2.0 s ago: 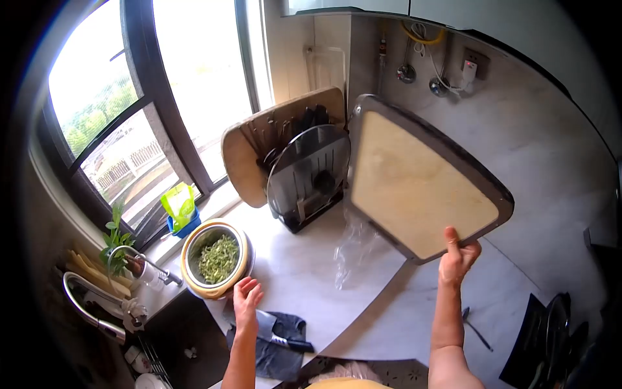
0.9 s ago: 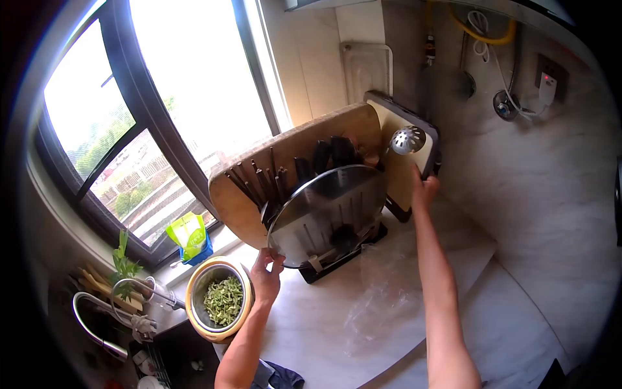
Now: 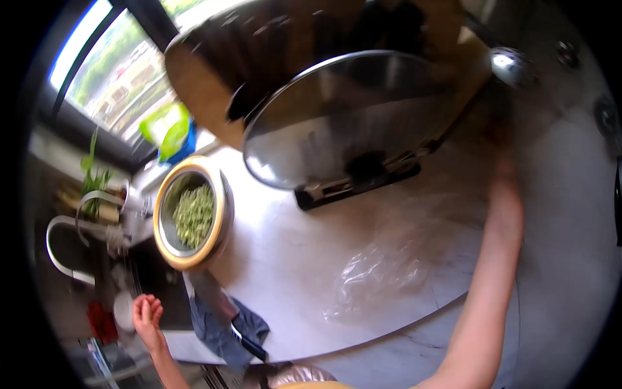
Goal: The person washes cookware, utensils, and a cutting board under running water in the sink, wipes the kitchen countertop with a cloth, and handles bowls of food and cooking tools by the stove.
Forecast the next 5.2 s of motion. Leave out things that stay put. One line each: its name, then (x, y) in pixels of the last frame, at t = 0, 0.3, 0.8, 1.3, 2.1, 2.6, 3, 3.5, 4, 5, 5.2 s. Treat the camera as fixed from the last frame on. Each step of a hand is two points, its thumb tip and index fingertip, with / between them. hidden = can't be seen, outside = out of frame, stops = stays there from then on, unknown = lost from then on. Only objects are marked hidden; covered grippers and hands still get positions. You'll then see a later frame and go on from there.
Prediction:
cleaver with black handle: (222, 311) (222, 311) (222, 311) (217, 305) hidden outside outside hidden hidden hidden hidden
left hand: (144, 299)/(144, 294) (137, 329)/(137, 324) (225, 328)/(217, 326) (216, 330)/(214, 322) (213, 331)/(211, 325) (212, 330)/(212, 325) (212, 329)/(212, 325) (212, 328)/(212, 324) (210, 331)/(210, 326) (87, 327)/(85, 327) (90, 324)/(90, 322)
right hand: (493, 120)/(499, 121) (497, 129)/(501, 129) (410, 286)/(409, 277) (248, 346)/(235, 330) unknown

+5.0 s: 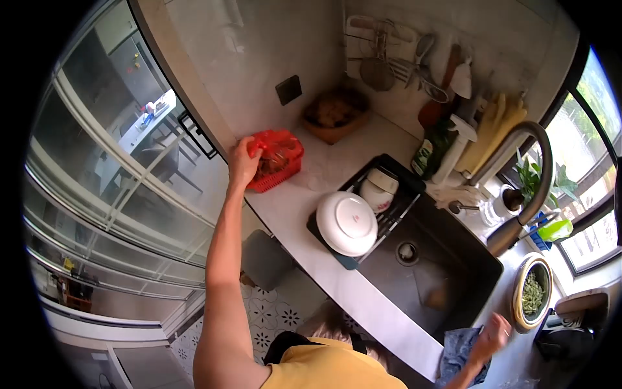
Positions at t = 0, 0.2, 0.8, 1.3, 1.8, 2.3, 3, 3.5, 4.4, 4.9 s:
red plastic bag: (274, 159) (269, 156) (262, 158) (264, 158) (269, 152) stops
metal sink strainer with scraps: (407, 253) (407, 253) (407, 253) (407, 253) (407, 253) (408, 248) (419, 257) (435, 250) (428, 244) (416, 258)
left hand: (256, 148)/(250, 140) (256, 146)/(255, 143) (249, 142)/(252, 146) (241, 143)/(242, 138) (206, 147)/(205, 135) (204, 193)/(199, 183) (217, 201)/(217, 193) (217, 203)/(219, 197) (221, 199)/(222, 193) (221, 180)/(216, 171)
right hand: (495, 325)/(497, 319) (380, 241)/(380, 236) (257, 146)/(254, 136) (274, 134)/(276, 127) (417, 213)/(419, 215) (407, 258)/(413, 253) (411, 268)/(425, 265) (425, 260)/(437, 247) (419, 253)/(434, 249) (407, 267)/(419, 267)

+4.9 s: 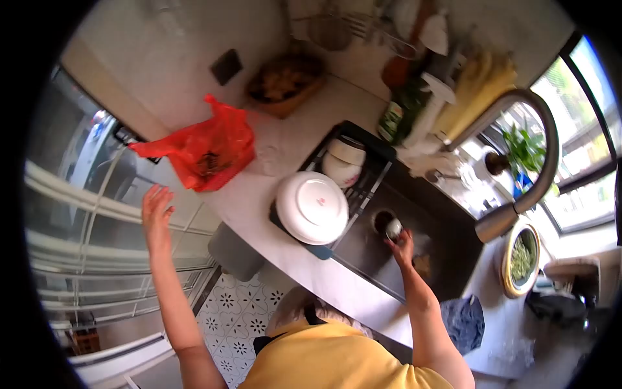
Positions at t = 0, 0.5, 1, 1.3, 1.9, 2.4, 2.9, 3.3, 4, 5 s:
red plastic bag: (206, 148) (206, 147) (207, 148) (203, 148) (190, 151) (188, 158) (190, 157) (190, 156) (196, 149) (213, 155)
metal sink strainer with scraps: (394, 230) (401, 219) (404, 216) (398, 235) (215, 133) (192, 149) (206, 131) (193, 132) (386, 223) (386, 223)
left hand: (164, 197)/(158, 185) (154, 147)/(149, 151) (148, 152)/(148, 152) (140, 154)/(142, 148) (121, 155)/(145, 142) (114, 160)/(139, 146) (114, 163)/(141, 146) (114, 163)/(140, 148) (143, 159)/(138, 145) (212, 124)/(202, 95)
right hand: (386, 241)/(398, 240) (396, 229)/(408, 224) (400, 228)/(413, 221) (389, 248)/(399, 241) (210, 159)/(214, 112) (174, 159)/(182, 151) (177, 142)/(199, 131) (173, 137)/(185, 128) (386, 222)/(406, 213) (198, 116)/(202, 110)

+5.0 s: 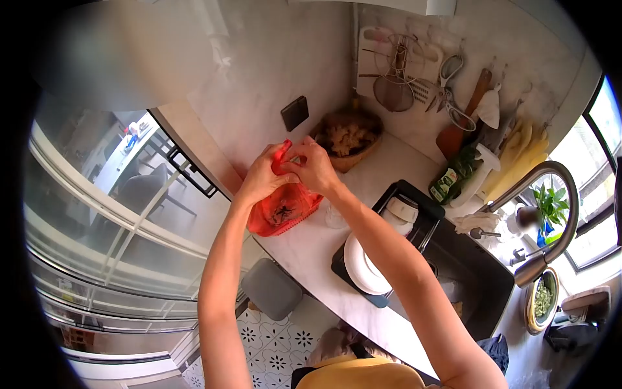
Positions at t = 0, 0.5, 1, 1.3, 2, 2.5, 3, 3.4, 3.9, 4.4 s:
dark blue-grey cloth: (494, 353) (494, 353) (494, 353) (494, 353) (494, 371) outside outside outside stops
clear plastic bag: (534, 384) (534, 384) (534, 384) (534, 384) (534, 384) (534, 384) (534, 384) (534, 384) outside hidden
left hand: (299, 176)/(289, 144) (261, 149)/(263, 149) (262, 164)/(262, 163) (247, 171)/(242, 168) (438, 296)/(447, 279) (488, 383)/(492, 377) outside/(505, 387) outside/(547, 388) outside unknown
right hand: (285, 166)/(288, 160) (290, 158)/(287, 144) (268, 159)/(262, 158) (296, 156)/(295, 156) (487, 360)/(504, 356) outside outside outside unknown

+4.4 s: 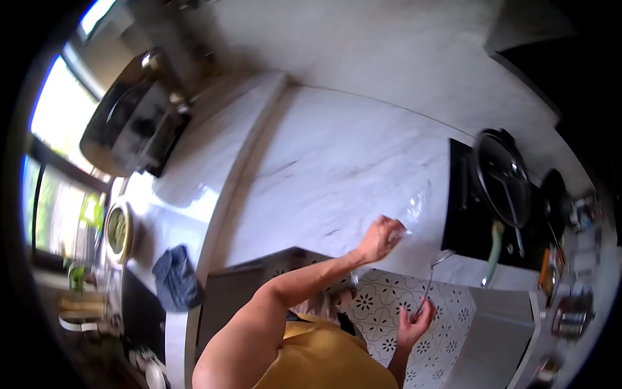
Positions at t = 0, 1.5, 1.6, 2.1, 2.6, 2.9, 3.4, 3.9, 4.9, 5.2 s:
dark blue-grey cloth: (177, 278) (400, 162) (421, 219) (380, 223) (183, 305) (127, 336) (140, 272) (132, 194) (139, 338) (117, 341)
clear plastic bag: (410, 214) (423, 339) (421, 334) (431, 316) (368, 303) (249, 284) (191, 280) (197, 284) (162, 290) (154, 298)
steel ladle: (431, 277) (467, 331) (463, 326) (463, 304) (402, 263) (250, 231) (187, 238) (199, 238) (146, 253) (138, 259)
left hand: (400, 239)/(402, 228) (408, 204)/(414, 183) (406, 267)/(418, 250) (375, 261)/(379, 238) (199, 283)/(200, 277) (141, 338)/(140, 328) (177, 262)/(169, 245) (154, 188)/(144, 187) (159, 336)/(149, 338) (157, 324)/(136, 313)
right hand: (406, 307)/(426, 299) (427, 345)/(438, 346) (424, 342)/(436, 341) (431, 331)/(440, 329) (384, 298)/(400, 285) (260, 278)/(264, 264) (201, 278)/(201, 267) (204, 282)/(217, 273) (163, 287)/(161, 273) (153, 293)/(153, 277)

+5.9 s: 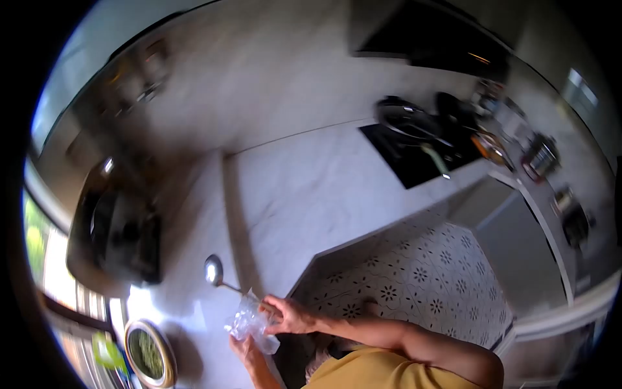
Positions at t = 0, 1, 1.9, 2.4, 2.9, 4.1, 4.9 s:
clear plastic bag: (251, 325) (494, 216) (523, 168) (514, 168) (506, 168) (493, 152) (522, 156)
steel ladle: (231, 286) (510, 209) (525, 166) (511, 154) (506, 167) (495, 155) (514, 151)
left hand: (252, 330)/(241, 320) (500, 216)/(493, 219) (527, 167)/(519, 166) (517, 167)/(508, 164) (509, 164)/(501, 168) (495, 148)/(487, 149) (526, 158)/(522, 158)
right hand: (265, 332)/(261, 309) (510, 229)/(510, 224) (530, 181)/(529, 178) (523, 171)/(520, 165) (514, 108)/(514, 98) (504, 113)/(502, 108) (524, 171)/(523, 173)

